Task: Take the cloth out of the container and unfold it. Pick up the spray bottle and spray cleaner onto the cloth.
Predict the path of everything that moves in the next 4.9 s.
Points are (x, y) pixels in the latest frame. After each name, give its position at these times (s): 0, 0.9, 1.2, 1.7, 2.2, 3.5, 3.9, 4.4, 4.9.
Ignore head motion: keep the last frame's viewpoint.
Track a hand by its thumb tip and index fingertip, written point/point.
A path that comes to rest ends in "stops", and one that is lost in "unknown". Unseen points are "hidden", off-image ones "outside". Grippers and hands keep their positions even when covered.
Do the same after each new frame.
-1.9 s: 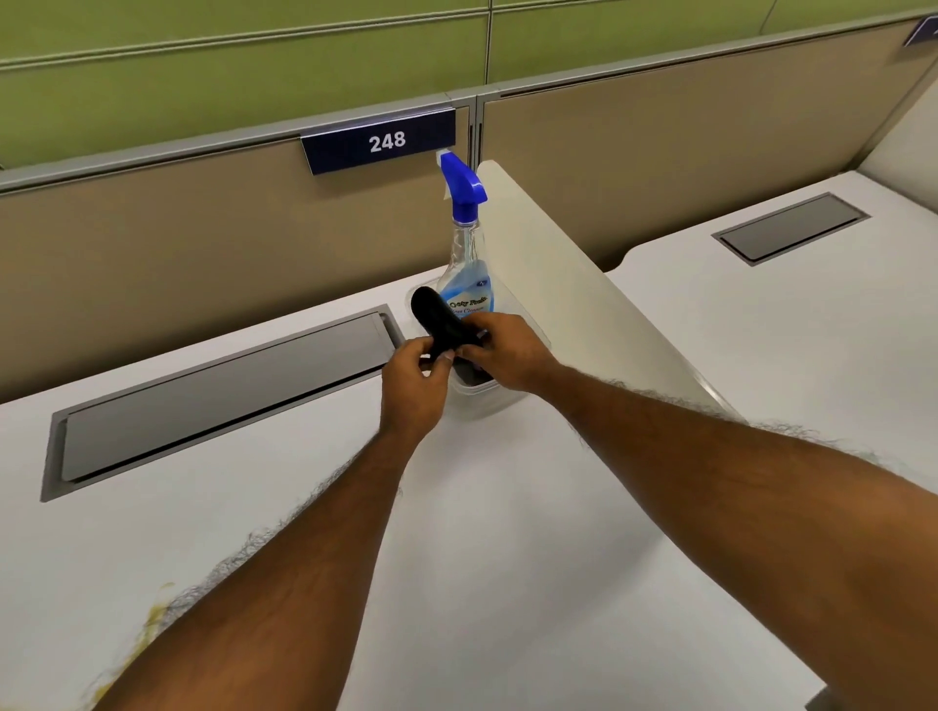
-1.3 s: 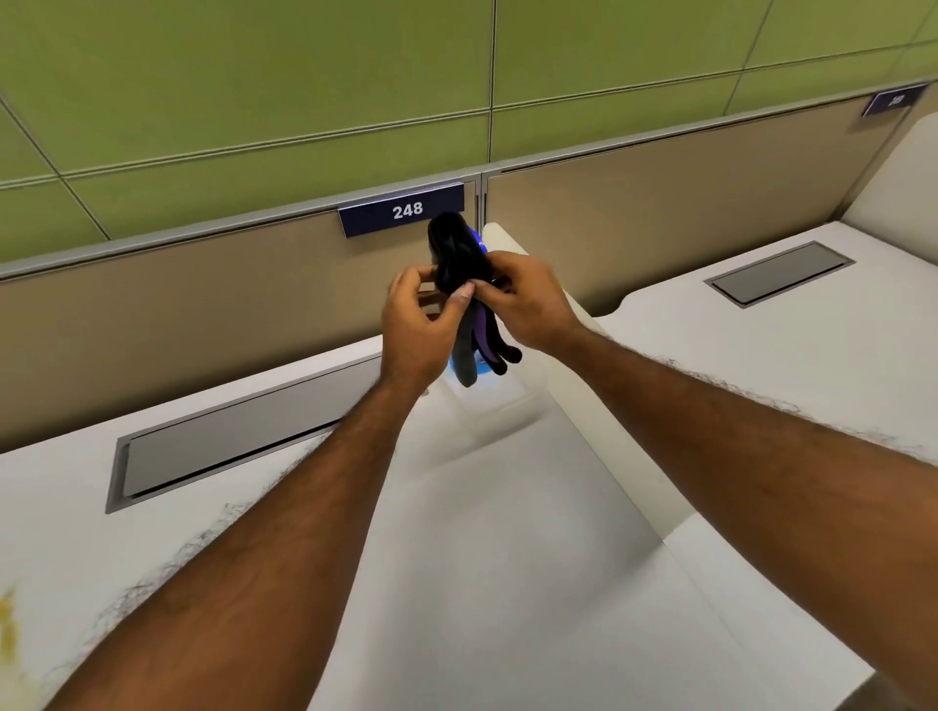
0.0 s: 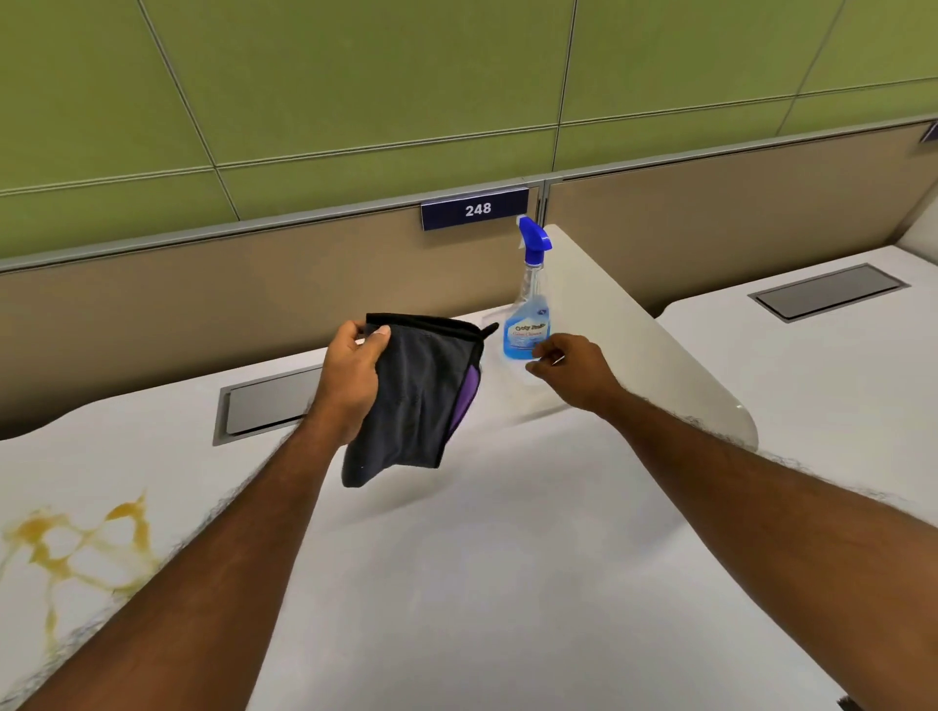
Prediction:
dark gray and purple cloth: (415, 393) (426, 344) (420, 334) (391, 324) (392, 303) (383, 334) (399, 348) (419, 389) (422, 429)
blue spray bottle: (529, 301) (529, 301) (532, 266) (541, 224) (525, 390) (563, 464) (574, 460) (582, 411) (582, 408)
left hand: (384, 324)/(386, 332) (378, 297)/(378, 268) (375, 292)/(383, 263) (354, 281)/(350, 264) (336, 247)/(325, 225) (308, 266)/(284, 247) (333, 283)/(315, 267) (370, 322)/(359, 304) (392, 357)/(399, 336)
right hand: (528, 363)/(537, 357) (533, 309)/(560, 281) (513, 284)/(531, 262) (532, 235)/(545, 202) (477, 382)/(473, 367) (502, 430)/(509, 414) (533, 426)/(529, 392) (553, 373)/(562, 346) (560, 388)/(596, 348)

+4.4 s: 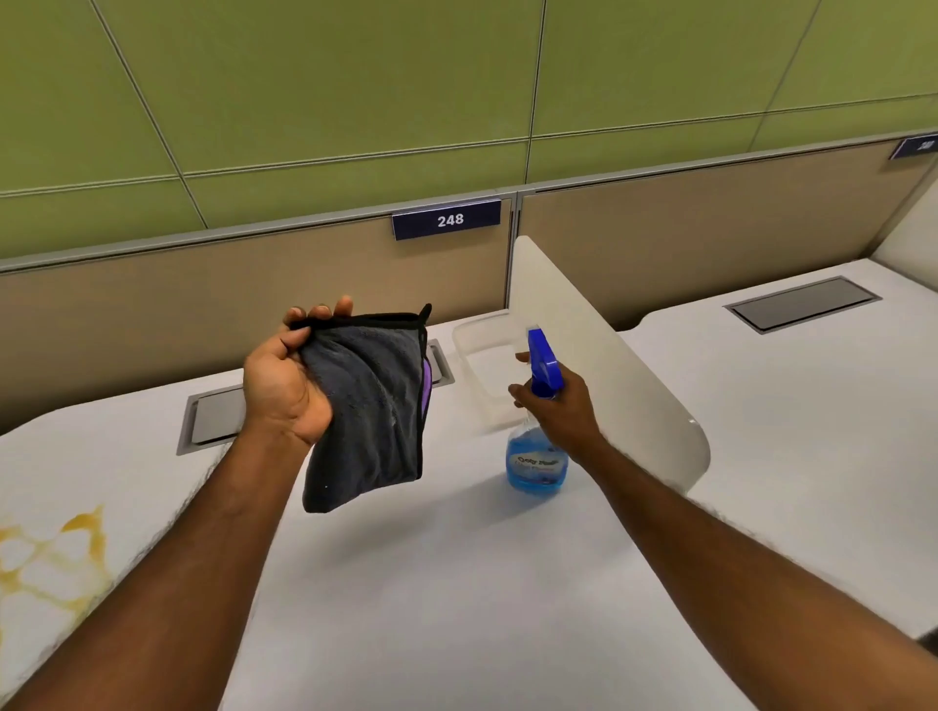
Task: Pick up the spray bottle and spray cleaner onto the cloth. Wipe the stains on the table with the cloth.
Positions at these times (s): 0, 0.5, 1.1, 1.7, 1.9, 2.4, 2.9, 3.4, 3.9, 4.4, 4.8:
dark gray and purple cloth: (368, 405) (371, 444) (337, 502) (293, 536) (253, 574) (170, 547) (178, 590) (208, 642) (244, 590) (282, 552) (248, 591)
blue spray bottle: (539, 425) (545, 420) (563, 419) stops
left hand: (317, 337)/(306, 319) (343, 371)/(347, 350) (331, 425)/(355, 420) (251, 548)/(266, 513) (200, 540)/(220, 524) (46, 530)/(76, 512) (102, 669)/(115, 648) outside/(167, 703) outside outside outside
right hand: (512, 387)/(522, 359) (520, 402)/(558, 362) (364, 492)/(387, 406) (306, 505)/(292, 491) (286, 524)/(286, 499) (223, 493)/(214, 479) (260, 600)/(258, 591) (237, 644)/(260, 639) (174, 633)/(221, 549) (239, 578)/(255, 531) (203, 634)/(211, 577)

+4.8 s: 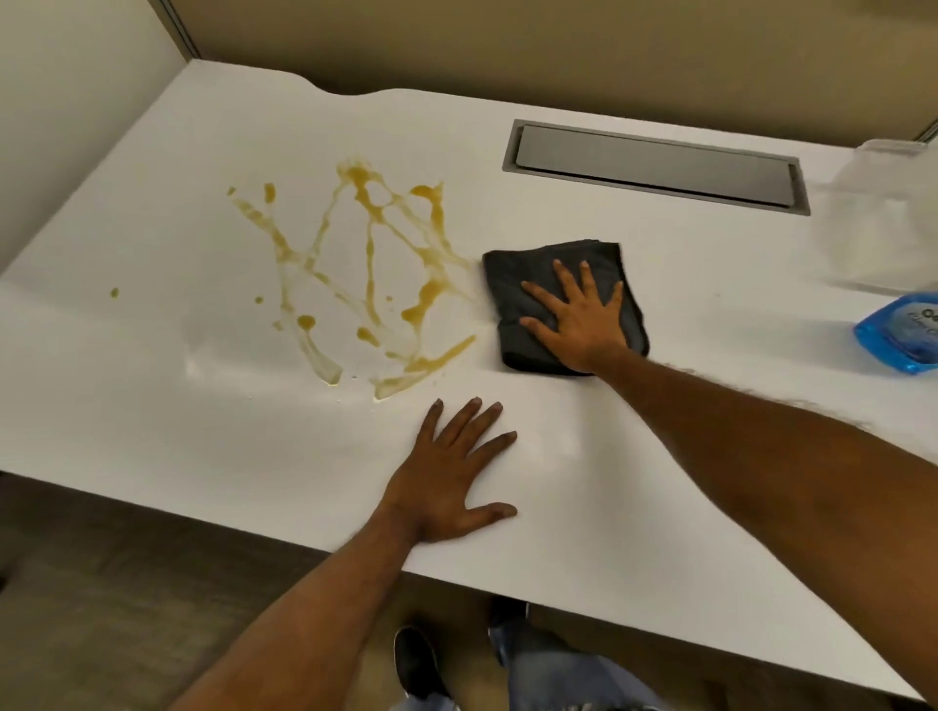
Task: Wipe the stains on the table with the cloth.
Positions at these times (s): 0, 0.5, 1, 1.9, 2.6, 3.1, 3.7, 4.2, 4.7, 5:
dark gray and purple cloth: (563, 308) (536, 310) (532, 310) (483, 302) (456, 312) (433, 312) (379, 305) (378, 342) (380, 349) (350, 336)
left hand: (513, 504)/(511, 430) (500, 494)/(503, 422) (503, 501)/(509, 431) (270, 387)/(247, 345) (261, 364)/(244, 323) (248, 364)/(235, 333) stops
right hand: (525, 321)/(530, 282) (499, 309)/(511, 277) (498, 315)/(503, 283) (430, 305)/(462, 269) (409, 315)/(431, 279) (373, 326)/(410, 276) (316, 329)/(349, 277) (321, 370)/(345, 311) (330, 377)/(346, 322) (282, 355)/(324, 304)

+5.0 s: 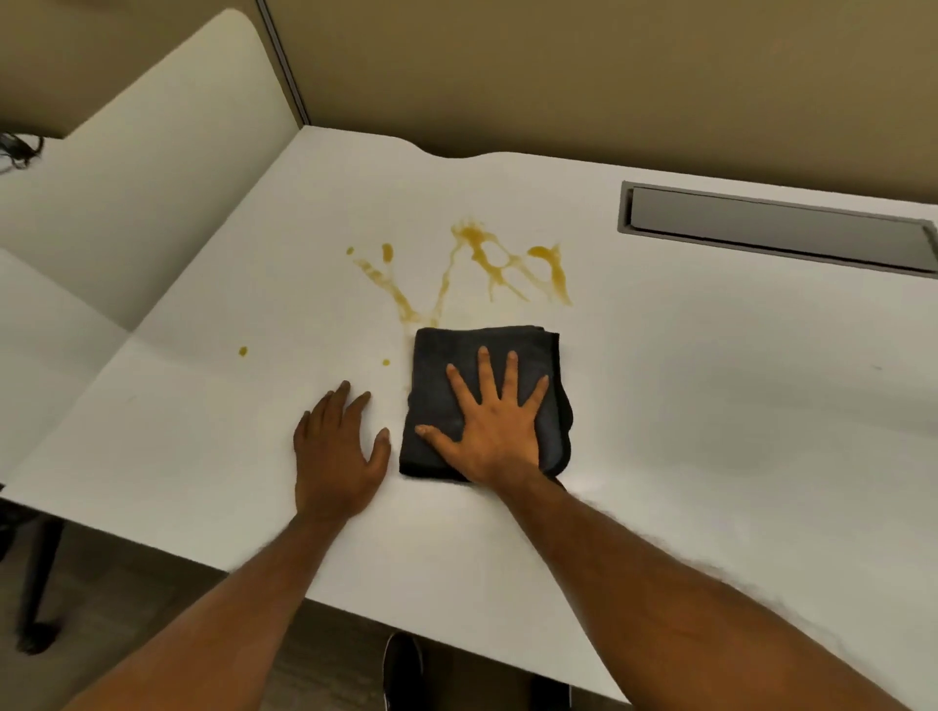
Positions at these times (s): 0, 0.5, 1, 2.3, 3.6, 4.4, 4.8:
dark gray and purple cloth: (487, 403) (488, 391) (436, 382) (421, 403) (657, 477) (376, 412) (339, 366)
left hand: (382, 432)/(364, 398) (342, 407)/(335, 373) (337, 403)/(337, 371) (290, 420)/(294, 389) (304, 427)/(308, 401) (279, 437)/(283, 410) (228, 415)/(220, 381)
right hand: (423, 423)/(455, 368) (419, 394)/(472, 348) (371, 387)/(412, 343) (355, 396)/(411, 360) (594, 447)/(640, 429) (332, 421)/(349, 386) (300, 375)/(311, 345)

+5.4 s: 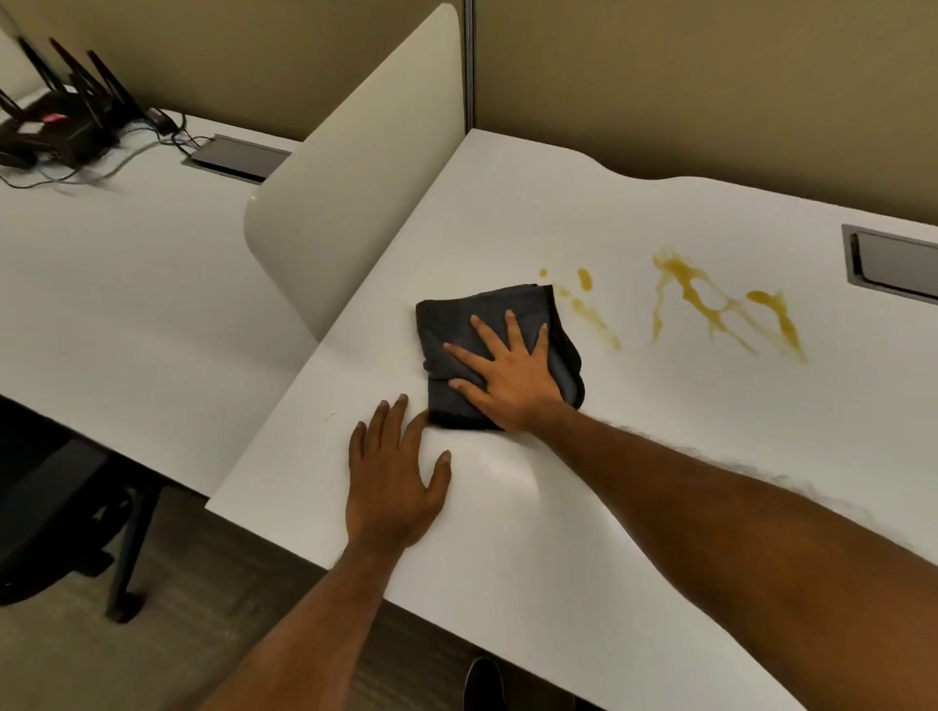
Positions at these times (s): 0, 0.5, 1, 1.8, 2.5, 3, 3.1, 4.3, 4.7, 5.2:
dark gray and purple cloth: (495, 356) (623, 343) (662, 412) (743, 373) (765, 342) (765, 297) (759, 285) (719, 303) (724, 313) (609, 303)
left hand: (443, 452)/(422, 413) (442, 453)/(423, 414) (477, 424)/(460, 392) (539, 375)/(520, 340) (538, 377)/(521, 345) (543, 372)/(525, 341) (543, 373)/(526, 340) (542, 371)/(524, 342) (535, 332)/(515, 300) (534, 320)/(510, 289)
right hand: (454, 379)/(451, 343) (576, 349)/(587, 319) (624, 427)/(626, 383) (682, 357)/(713, 335) (708, 330)/(740, 310) (712, 287)/(750, 268) (704, 276)/(741, 255) (680, 299)/(700, 278) (688, 310)/(705, 284) (574, 311)/(578, 286)

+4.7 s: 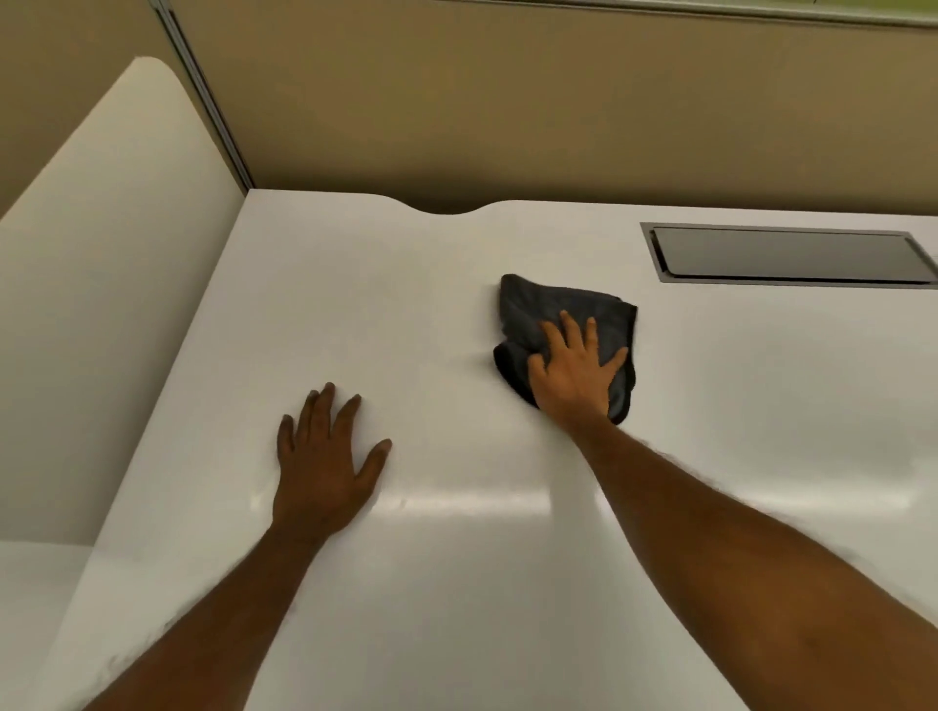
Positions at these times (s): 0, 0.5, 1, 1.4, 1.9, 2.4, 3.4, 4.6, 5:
dark gray and purple cloth: (567, 349) (455, 372) (737, 371) (561, 363) (597, 411) (636, 422) (727, 494) (691, 535) (541, 589)
left hand: (381, 442)/(351, 401) (374, 433)/(338, 393) (373, 435)/(347, 399) (373, 434)/(349, 398) (369, 437)/(347, 403) (363, 434)/(345, 401) (361, 516)/(334, 472) (371, 605)/(345, 519) (358, 616)/(340, 537)
right hand: (534, 355)/(543, 321) (420, 396)/(418, 362) (700, 370)/(710, 333) (500, 370)/(518, 339) (556, 425)/(561, 386) (557, 408)/(591, 367) (654, 494)/(667, 444) (613, 530)/(638, 478) (455, 602)/(488, 527)

